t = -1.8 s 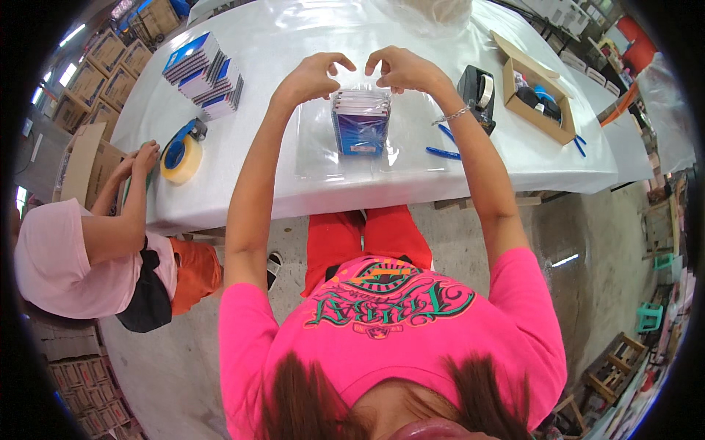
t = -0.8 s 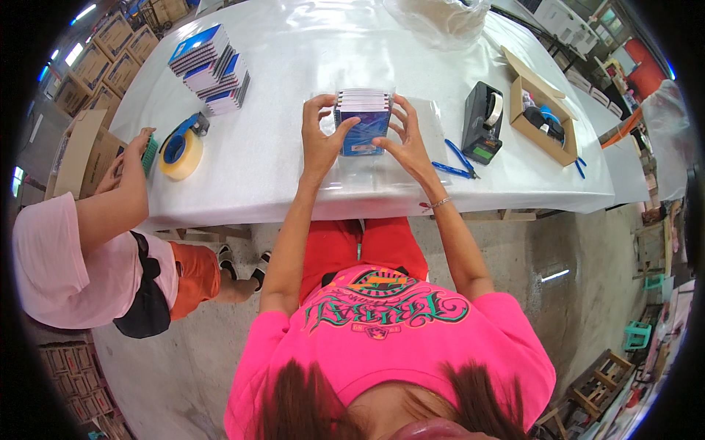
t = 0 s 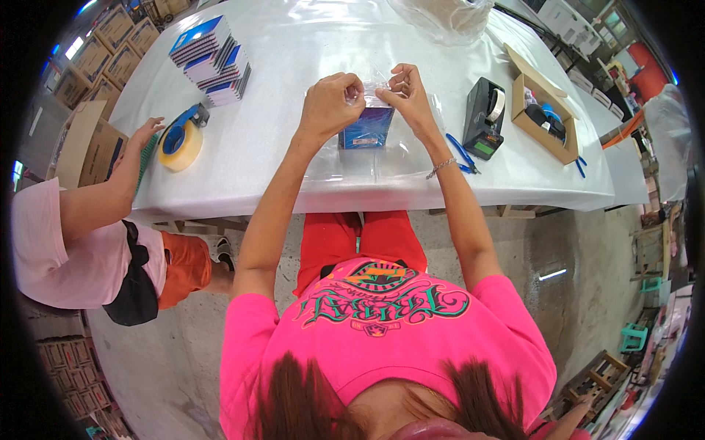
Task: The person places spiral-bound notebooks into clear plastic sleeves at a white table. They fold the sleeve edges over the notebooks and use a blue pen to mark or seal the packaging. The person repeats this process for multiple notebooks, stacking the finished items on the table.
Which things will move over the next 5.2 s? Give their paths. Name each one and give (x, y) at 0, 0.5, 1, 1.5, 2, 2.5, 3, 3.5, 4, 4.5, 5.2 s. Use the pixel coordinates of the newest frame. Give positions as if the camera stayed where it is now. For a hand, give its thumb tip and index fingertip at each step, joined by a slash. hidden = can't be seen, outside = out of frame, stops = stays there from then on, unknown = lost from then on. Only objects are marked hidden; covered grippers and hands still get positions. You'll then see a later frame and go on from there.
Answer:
plastic-wrapped notebook bundle with blue and purple covers: (366, 119) (363, 118) (367, 120) (372, 116) (369, 119) (373, 116) (367, 121) (368, 119) (369, 118) (273, 123) (212, 151)
left hand: (363, 98)/(356, 90) (356, 91)/(360, 85) (365, 111)/(369, 101) (369, 113)/(375, 105) (369, 108)/(368, 105) (369, 109)/(367, 106) (367, 109)/(366, 109) (370, 123)/(376, 93) (379, 117)/(373, 84) (272, 149)/(263, 113) (212, 187)/(203, 176)
right hand: (380, 90)/(380, 86) (379, 95)/(370, 86) (375, 112)/(373, 92) (506, 128)/(501, 136) (509, 126)/(510, 133) (497, 163)/(496, 168) (377, 95)/(385, 108) (377, 107)/(389, 126) (401, 143)/(417, 141) (394, 92)/(395, 90) (222, 21)/(246, 25)

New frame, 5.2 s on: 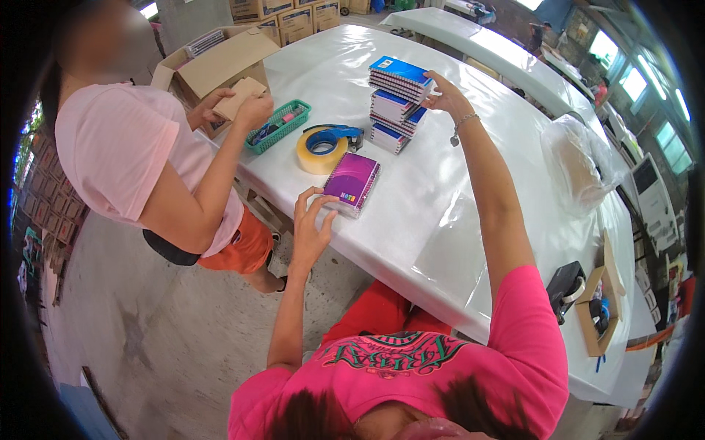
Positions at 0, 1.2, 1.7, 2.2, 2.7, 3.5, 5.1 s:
stack of blue spiral notebooks: (401, 78) (485, 251) (480, 254) (492, 256) (485, 253) stops
left hand: (334, 215)/(334, 200) (472, 266)/(472, 225) (471, 266)/(468, 226) (490, 256)/(477, 238) (483, 247)/(465, 241) (506, 317)/(505, 308) (493, 304)/(492, 300)
right hand: (421, 72)/(432, 87) (479, 271)/(503, 241) (474, 275)/(491, 244) (497, 264)/(503, 250) (493, 256)/(485, 256) (519, 325)/(524, 317) (515, 286)/(532, 274)

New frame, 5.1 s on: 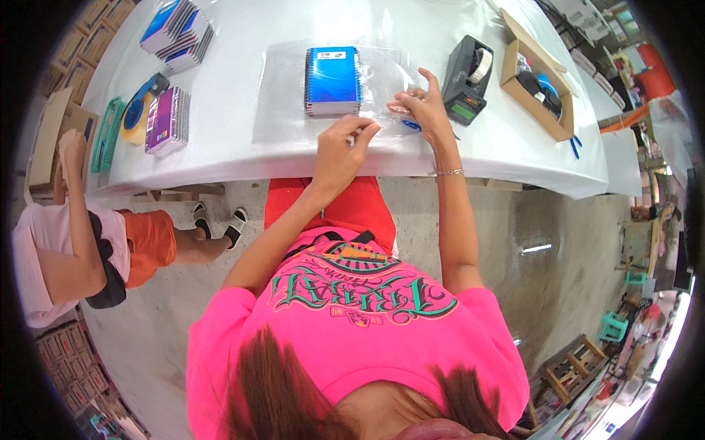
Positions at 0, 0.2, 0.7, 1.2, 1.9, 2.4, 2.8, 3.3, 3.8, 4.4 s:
left hand: (368, 123)/(367, 120) (276, 98)/(275, 94) (288, 83)/(282, 79) (287, 73)/(276, 80) (325, 60)/(317, 65) (315, 76)/(321, 72) (333, 99)/(334, 62) (336, 104)/(337, 65) (335, 99)/(336, 61) (328, 86)/(324, 64)
right hand: (398, 92)/(418, 73) (406, 97)/(419, 73) (402, 82)/(399, 68) (388, 70)/(393, 65) (347, 68)/(352, 73) (348, 72)/(352, 69) (349, 67)/(352, 72) (343, 74)/(346, 76) (350, 91)/(341, 69) (368, 73)/(375, 46)

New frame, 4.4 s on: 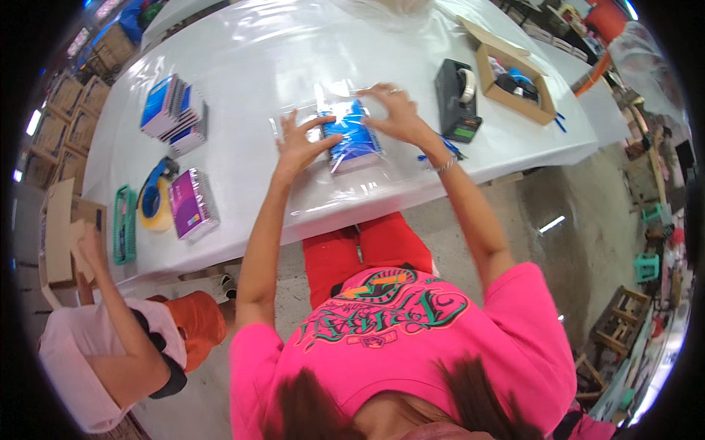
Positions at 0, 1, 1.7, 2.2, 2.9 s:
left hand: (342, 142)/(330, 120) (344, 141)/(330, 122) (348, 140)/(334, 117) (332, 128)/(317, 126) (342, 144)/(305, 113)
right hand: (374, 120)/(373, 94) (480, 134)/(478, 137) (338, 127)/(346, 125) (350, 112)/(373, 111) (361, 149)/(373, 97)

